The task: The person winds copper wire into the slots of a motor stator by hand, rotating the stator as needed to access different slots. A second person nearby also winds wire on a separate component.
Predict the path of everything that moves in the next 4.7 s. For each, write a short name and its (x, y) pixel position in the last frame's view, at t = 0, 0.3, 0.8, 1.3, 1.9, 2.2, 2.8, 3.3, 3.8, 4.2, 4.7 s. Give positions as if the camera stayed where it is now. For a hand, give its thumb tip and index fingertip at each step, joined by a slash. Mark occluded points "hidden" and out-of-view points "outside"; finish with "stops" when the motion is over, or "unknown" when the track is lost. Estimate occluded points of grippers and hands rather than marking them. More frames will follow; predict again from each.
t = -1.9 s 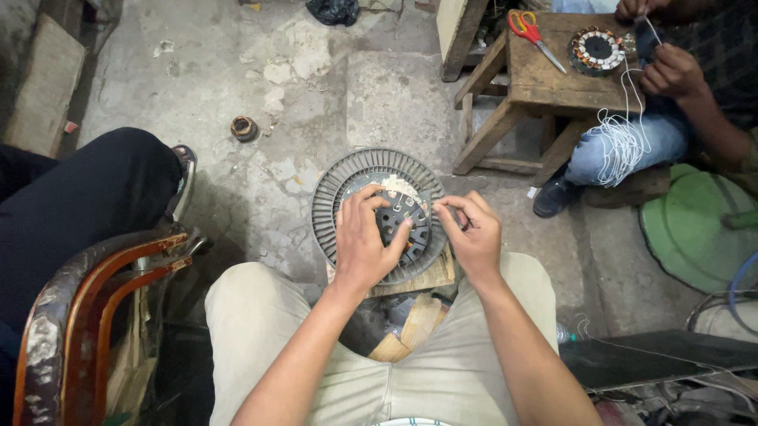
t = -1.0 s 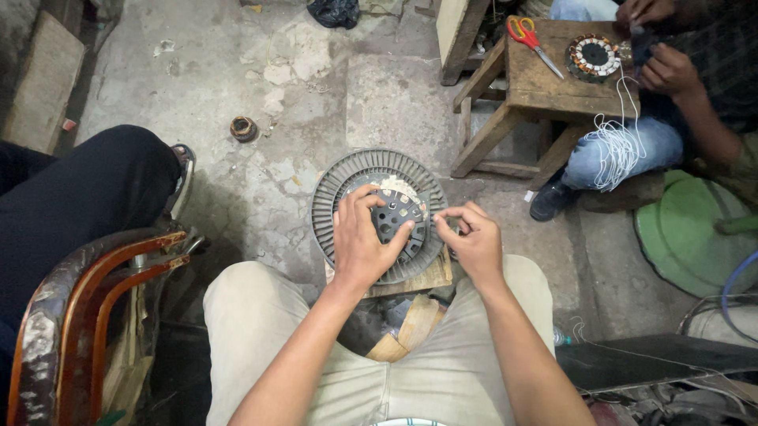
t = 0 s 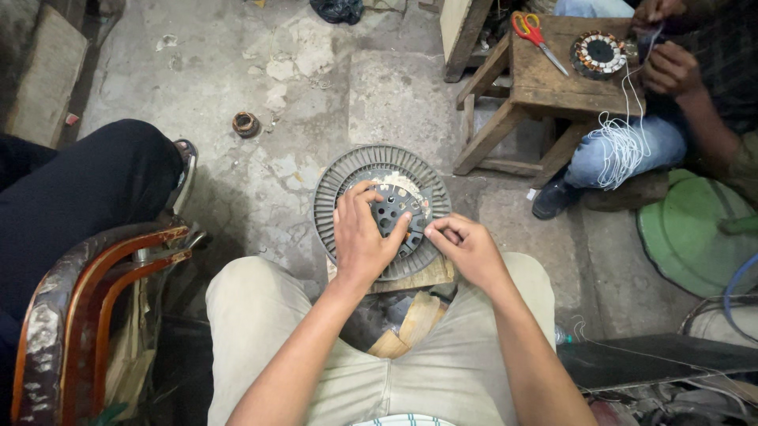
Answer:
thin copper wire: (425, 230) (427, 235) (427, 229) (425, 232) (407, 232) (409, 222) (417, 220) (413, 205) (435, 212) (427, 219) (426, 234)
right hand: (429, 235)/(429, 232) (432, 239)/(432, 236) (432, 236)/(432, 230) (430, 237)/(429, 234) (412, 237)/(414, 231) (417, 226)/(414, 222) (421, 222)/(424, 215) (420, 208)/(420, 200) (439, 214)/(439, 214) (428, 229)/(430, 221) (430, 240)/(430, 233)

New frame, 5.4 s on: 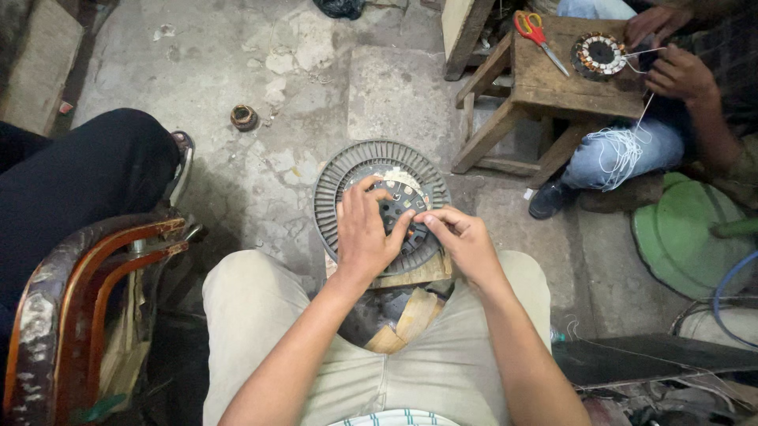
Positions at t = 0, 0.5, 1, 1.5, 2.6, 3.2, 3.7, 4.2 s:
thin copper wire: (417, 218) (420, 216) (435, 219) (447, 212) (430, 229) (431, 235) (431, 227) (422, 228)
right hand: (427, 220)/(417, 220) (428, 217)/(421, 219) (444, 223)/(438, 219) (450, 217)/(451, 211) (433, 235)/(433, 229) (434, 243)/(435, 234) (439, 232)/(435, 223) (431, 231)/(427, 223)

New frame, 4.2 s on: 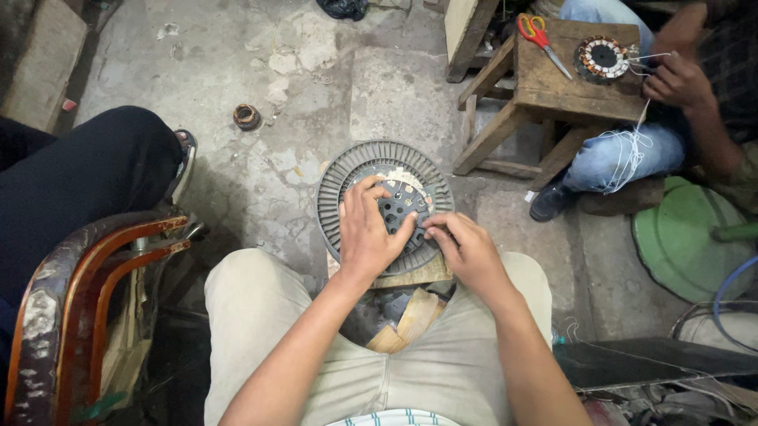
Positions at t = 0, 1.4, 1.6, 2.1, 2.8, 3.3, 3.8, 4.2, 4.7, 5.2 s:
thin copper wire: (424, 227) (423, 207) (434, 209) (433, 211) (428, 224) (427, 230) (430, 227) (409, 224) (416, 206) (425, 209)
right hand: (433, 231)/(429, 223) (433, 209)/(433, 195) (441, 210)/(442, 201) (438, 215)/(438, 208) (428, 233)/(431, 223) (426, 238)/(429, 227) (434, 231)/(436, 227) (413, 231)/(414, 222) (422, 211)/(419, 204) (430, 212)/(428, 205)

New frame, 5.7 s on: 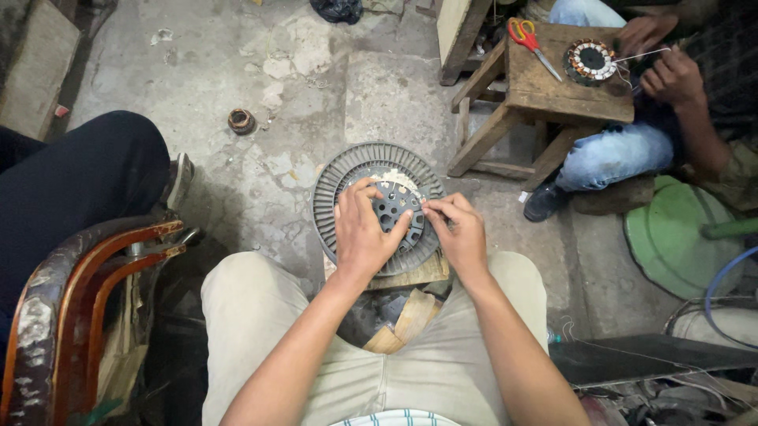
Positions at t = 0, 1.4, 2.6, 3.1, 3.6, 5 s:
thin copper wire: (423, 207) (421, 237) (406, 213) (415, 207) (433, 212) (482, 223)
right hand: (426, 212)/(426, 203) (426, 242)/(425, 237) (412, 220)/(412, 213) (420, 212)/(420, 206) (437, 221)/(436, 210) (487, 228)/(486, 222)

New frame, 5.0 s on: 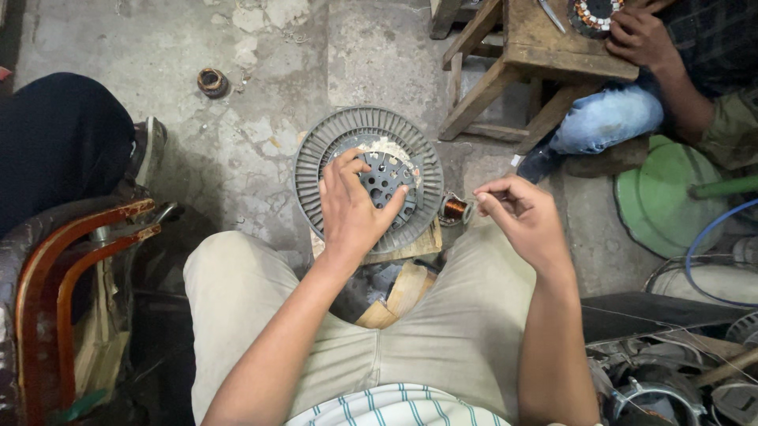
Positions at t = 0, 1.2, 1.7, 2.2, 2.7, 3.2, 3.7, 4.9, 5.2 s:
thin copper wire: (475, 194) (549, 218) (533, 225) hidden hidden hidden hidden (425, 179) (421, 183)
right hand: (481, 200)/(479, 193) (560, 216)/(560, 201) (560, 212)/(546, 165) (653, 214)/(634, 186) (670, 273)/(656, 241) (651, 287)/(638, 258) (463, 187)/(458, 168) (427, 185)/(429, 179) (424, 189)/(423, 183)

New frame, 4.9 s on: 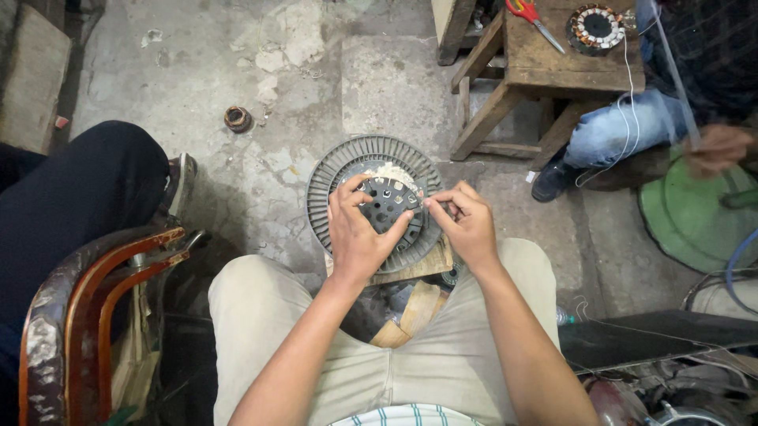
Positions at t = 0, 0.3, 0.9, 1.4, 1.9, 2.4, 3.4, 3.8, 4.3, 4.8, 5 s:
thin copper wire: (426, 201) (424, 204) (421, 232) (422, 223) (408, 212) (416, 206) (422, 232) (423, 231) (402, 217) (429, 198) (439, 218)
right hand: (428, 206)/(430, 200) (426, 210)/(426, 205) (429, 238)/(427, 228) (427, 229)/(427, 223) (419, 216)/(410, 215) (429, 208)/(420, 210) (423, 238)/(422, 229) (437, 232)/(427, 229) (417, 222)/(405, 220) (442, 195)/(428, 204) (445, 209)/(439, 220)

